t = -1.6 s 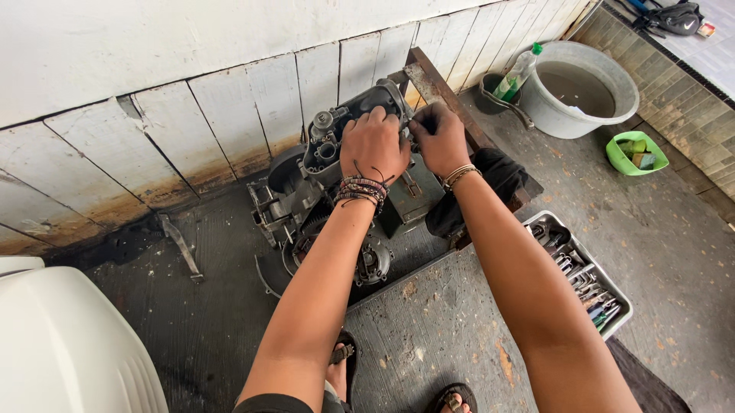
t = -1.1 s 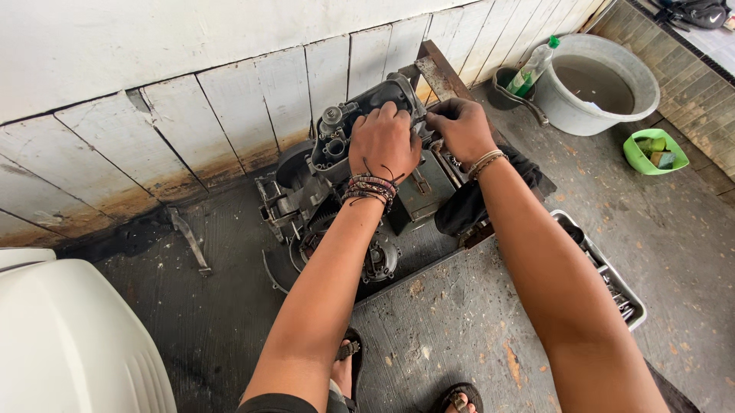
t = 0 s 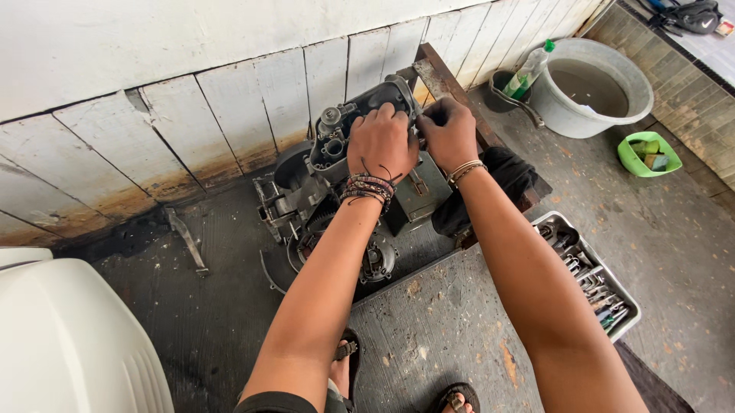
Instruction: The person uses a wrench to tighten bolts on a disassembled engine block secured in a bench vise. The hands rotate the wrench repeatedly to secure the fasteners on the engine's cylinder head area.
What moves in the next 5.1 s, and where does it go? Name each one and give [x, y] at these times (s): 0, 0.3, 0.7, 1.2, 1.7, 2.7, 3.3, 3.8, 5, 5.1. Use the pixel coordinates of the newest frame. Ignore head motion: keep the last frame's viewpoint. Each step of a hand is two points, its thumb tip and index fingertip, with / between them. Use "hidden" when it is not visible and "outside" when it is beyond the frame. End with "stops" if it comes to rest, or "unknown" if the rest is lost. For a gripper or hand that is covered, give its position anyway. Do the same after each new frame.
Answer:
right hand: [423, 118]/[424, 115] [426, 121]/[427, 121] [427, 122]/[423, 129] [437, 111]/[433, 114] [418, 115]/[425, 119] [414, 114]/[425, 125] [416, 115]/[423, 123] [423, 115]/[428, 118] [422, 114]/[428, 114] [416, 117]/[422, 117]

